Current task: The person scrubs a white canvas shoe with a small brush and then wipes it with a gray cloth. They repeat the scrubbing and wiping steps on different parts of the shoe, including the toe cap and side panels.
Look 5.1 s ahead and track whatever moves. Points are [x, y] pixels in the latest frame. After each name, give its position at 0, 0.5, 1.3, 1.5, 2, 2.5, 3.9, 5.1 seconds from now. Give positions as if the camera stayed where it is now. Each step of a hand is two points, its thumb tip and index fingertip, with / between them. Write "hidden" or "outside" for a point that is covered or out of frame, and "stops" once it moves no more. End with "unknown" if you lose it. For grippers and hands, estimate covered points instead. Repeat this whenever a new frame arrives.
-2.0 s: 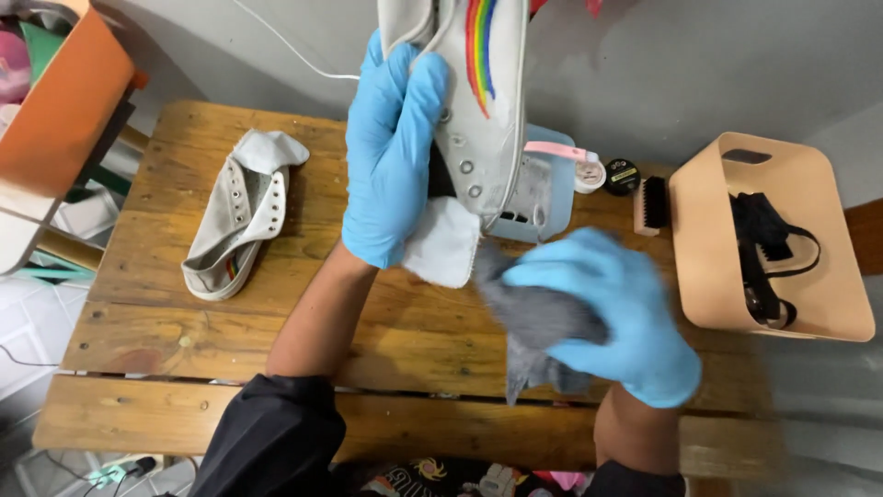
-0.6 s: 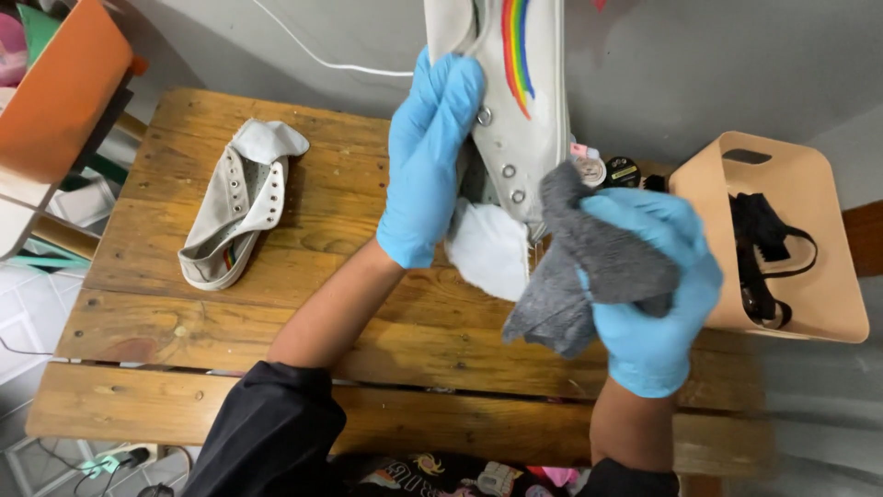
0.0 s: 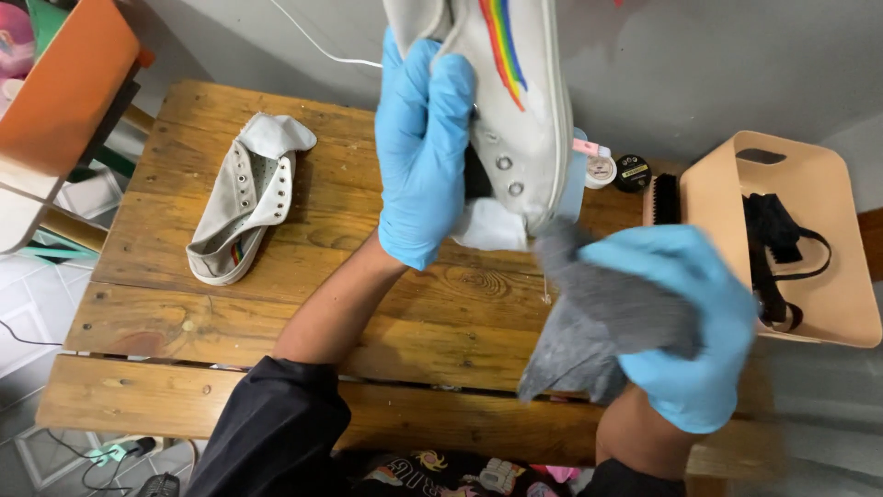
white canvas shoe with rainbow stripe: [499, 90] [538, 83] [558, 131] [578, 151] [570, 186] [555, 150] [572, 113] [645, 140]
gray cloth: [600, 318] [532, 299] [604, 252] [616, 265] [626, 255] [527, 261] [568, 274] [491, 360]
left hand: [453, 65]/[463, 15] [512, 95]/[497, 112] [532, 85]/[560, 65] [558, 104]/[549, 152] [581, 143]/[598, 151] [479, 163]/[452, 159] [558, 107]/[526, 139] [565, 212]/[628, 166]
right hand: [615, 326]/[600, 251] [518, 304]/[497, 249] [600, 267]/[615, 190] [632, 244]/[635, 196] [594, 247]/[638, 208] [534, 233]/[550, 197] [571, 264]/[564, 217] [676, 219]/[730, 155]

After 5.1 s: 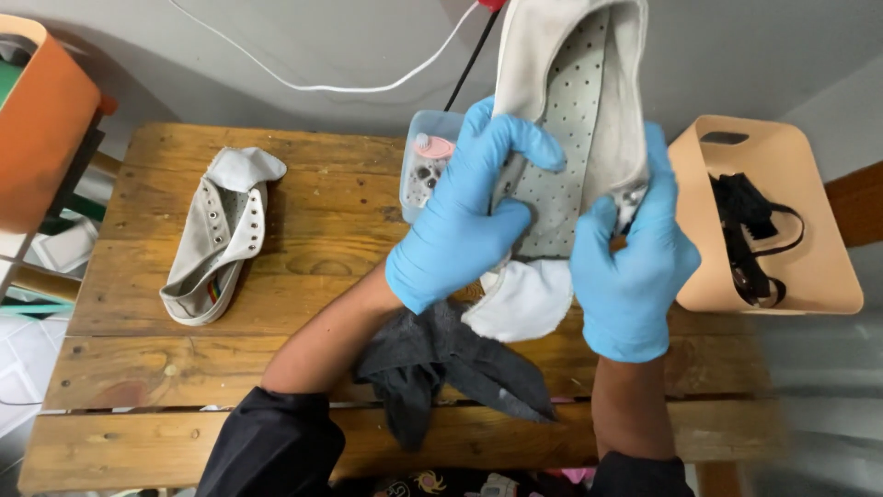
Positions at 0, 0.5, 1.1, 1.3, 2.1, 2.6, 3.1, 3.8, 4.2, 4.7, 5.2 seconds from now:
white canvas shoe with rainbow stripe: [568, 138] [562, 152] [594, 146] [628, 136] [564, 166] [546, 151] [553, 127] [464, 187] [426, 193] [448, 212] [480, 196]
gray cloth: [441, 366] [441, 366] [441, 366] [441, 366] [441, 366] [441, 366] [376, 293] [317, 263] stops
left hand: [503, 213]/[547, 165] [486, 199]/[487, 118] [507, 131]/[505, 68] [474, 170]/[557, 107] [565, 158]/[531, 208] [431, 184]/[418, 134] [347, 259]/[338, 250] [506, 202]/[429, 200] [517, 222]/[488, 177] [497, 196]/[482, 214] [482, 228]/[462, 225]
right hand: [615, 208]/[650, 143] [610, 196]/[635, 179] [697, 161]/[710, 218] [718, 156]/[734, 212] [661, 127]/[620, 133] [627, 107]/[646, 160] [644, 79]/[660, 129] [481, 139]/[465, 126] [467, 159]/[435, 148] [462, 187]/[467, 126] [519, 128]/[506, 116]

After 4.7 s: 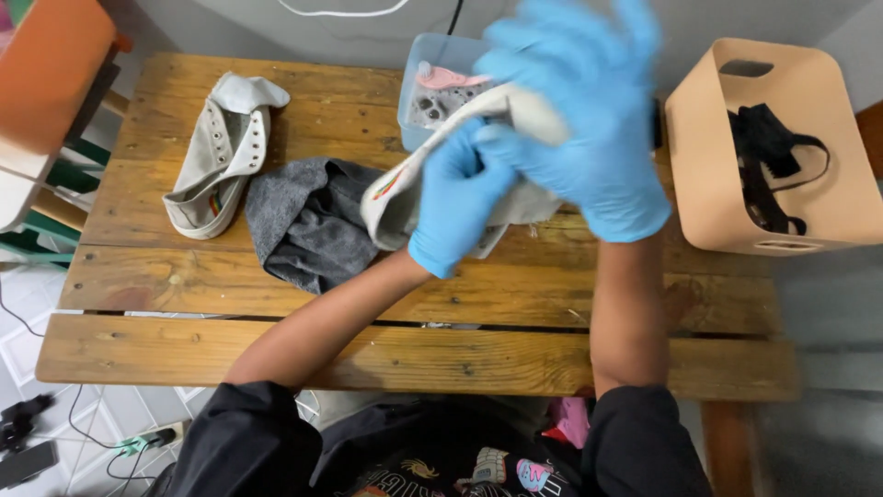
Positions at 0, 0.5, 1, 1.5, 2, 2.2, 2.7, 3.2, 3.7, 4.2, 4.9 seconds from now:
white canvas shoe with rainbow stripe: [462, 166] [497, 158] [514, 156] [498, 158] [471, 149] [478, 153] [483, 148] [506, 151] [517, 152] [522, 151] [514, 147]
small clear-handled toothbrush: [533, 226] [533, 226] [533, 226] [533, 226] [566, 162] [573, 101] [563, 99] [551, 97] [536, 95] [532, 94] [543, 108]
left hand: [513, 155]/[497, 172] [498, 192]/[477, 188] [502, 167]/[512, 143] [500, 153]/[502, 128] [459, 125]/[464, 120] [461, 124]/[471, 120] [478, 117]/[476, 102] [499, 142]/[505, 115] [510, 148]/[518, 120] [513, 150]/[519, 123] [514, 142]/[516, 123]
right hand: [475, 131]/[483, 71] [539, 84]/[526, 73] [548, 80]/[531, 69] [587, 87]/[564, 86] [566, 184]/[579, 203] [571, 128]/[583, 152] [518, 104]/[517, 111] [561, 119]/[552, 121] [575, 113]/[568, 105] [556, 120]/[567, 118] [566, 121]/[575, 111]

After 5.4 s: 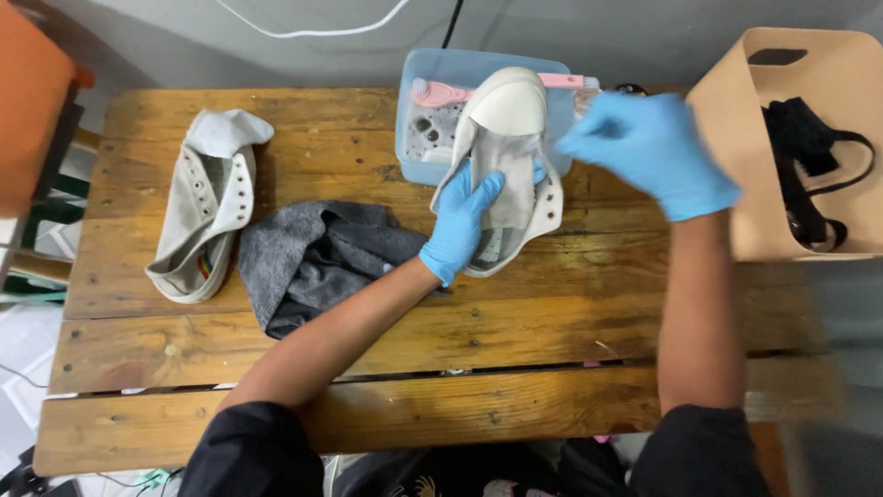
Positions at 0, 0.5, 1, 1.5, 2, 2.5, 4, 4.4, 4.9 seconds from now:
small clear-handled toothbrush: [545, 149] [541, 161] [527, 161] [528, 164] [526, 164] [544, 134] hidden [549, 111] [527, 148]
left hand: [497, 175]/[504, 145] [499, 177]/[499, 145] [497, 167]/[502, 153] [496, 168]/[506, 170] [496, 168]/[505, 154] [495, 164]/[505, 157] [494, 171]/[502, 142] [493, 171]/[502, 142] [494, 182]/[505, 160]
right hand: [574, 140]/[585, 141] [577, 144]/[585, 143] [553, 145]/[563, 130] [552, 150]/[560, 138] [562, 144]/[562, 143] [559, 134]/[573, 124] [544, 123]/[539, 134] [578, 106]/[571, 103] [562, 145]/[568, 150]

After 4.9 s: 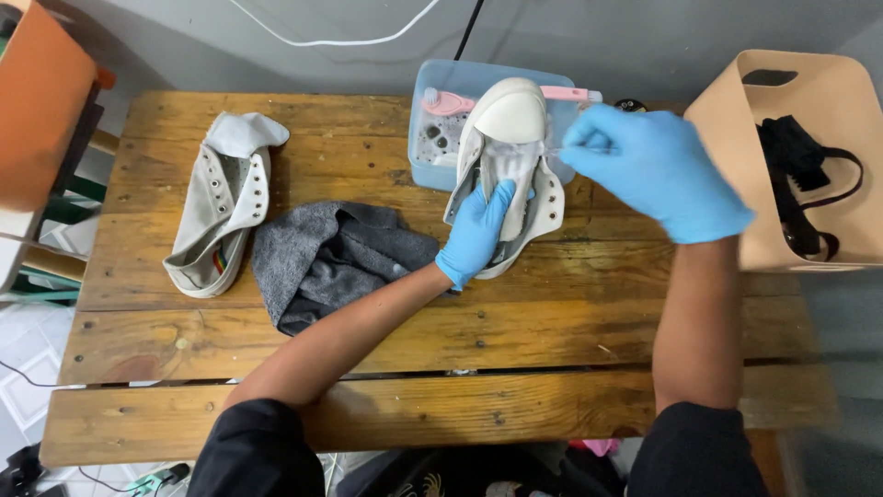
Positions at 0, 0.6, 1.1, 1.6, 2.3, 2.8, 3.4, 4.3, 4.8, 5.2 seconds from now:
small clear-handled toothbrush: [549, 150] [533, 150] [548, 160] [546, 140] [553, 153] [547, 130] [543, 132] [571, 110] [597, 87] [600, 88]
right hand: [580, 149]/[585, 155] [560, 143]/[573, 145] [582, 150]/[581, 161] [580, 132]/[568, 136] [598, 127]/[595, 138] [573, 120]/[573, 117] [581, 107]/[580, 123] [595, 110]/[591, 118] [618, 98]/[617, 109] [535, 139]/[533, 134]

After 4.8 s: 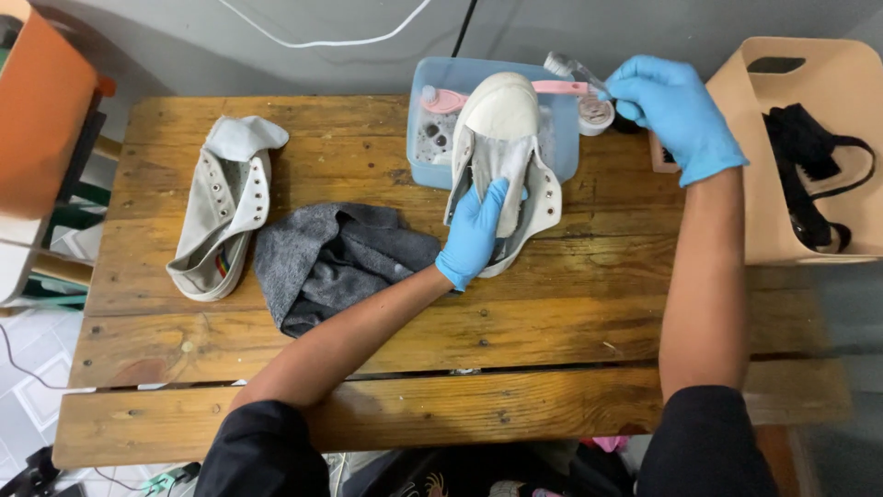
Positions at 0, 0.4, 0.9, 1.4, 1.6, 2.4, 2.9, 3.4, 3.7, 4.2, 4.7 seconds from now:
small clear-handled toothbrush: [590, 80] [593, 81] [596, 83] [540, 114] [545, 104] [579, 104] [565, 109] [562, 120] [571, 91] [558, 111] [546, 119]
right hand: [612, 91]/[612, 102] [530, 135]/[529, 129] [638, 95]/[626, 105] [580, 125]/[579, 136] [579, 121]/[583, 134] [604, 110]/[606, 112] [596, 114]/[598, 122] [595, 110]/[588, 114] [595, 102]/[588, 107] [590, 107]/[580, 108] [577, 117]/[572, 112]

